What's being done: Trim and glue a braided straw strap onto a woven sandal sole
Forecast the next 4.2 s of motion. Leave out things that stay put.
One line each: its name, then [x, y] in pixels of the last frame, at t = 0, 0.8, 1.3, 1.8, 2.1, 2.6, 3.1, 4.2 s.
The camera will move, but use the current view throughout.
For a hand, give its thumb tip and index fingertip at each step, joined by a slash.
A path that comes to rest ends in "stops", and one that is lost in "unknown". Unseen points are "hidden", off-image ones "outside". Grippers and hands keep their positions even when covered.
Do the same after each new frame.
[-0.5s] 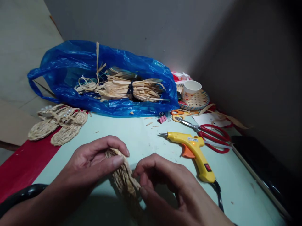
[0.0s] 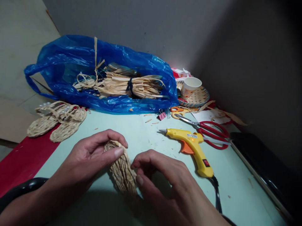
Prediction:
woven straw sandal sole: [124, 176] [127, 179] [134, 187] [136, 187] [134, 190] [136, 209] [134, 221] [144, 203]
braided straw strap: [134, 176] [131, 158] [137, 157] [137, 157] [140, 159] [140, 164] [142, 172] [167, 201]
left hand: [127, 145]/[124, 149] [131, 145]/[131, 148] [131, 148]/[135, 145] [129, 148]/[133, 147] [137, 149]/[138, 150] [139, 144]/[140, 144] [140, 151]/[143, 144] [145, 132]/[145, 133]
right hand: [139, 175]/[136, 181] [134, 158]/[135, 170] [139, 162]/[146, 177] [142, 163]/[147, 178] [145, 167]/[150, 188] [139, 167]/[150, 186] [138, 176]/[161, 195] [169, 153]/[170, 170]

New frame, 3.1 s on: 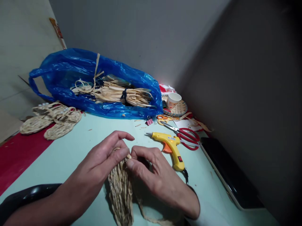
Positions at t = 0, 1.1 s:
woven straw sandal sole: [121, 190] [129, 178]
braided straw strap: [129, 158] [146, 177]
left hand: [129, 141]/[132, 140] [134, 128]/[134, 131]
right hand: [127, 160]/[142, 173] [148, 141]/[149, 154]

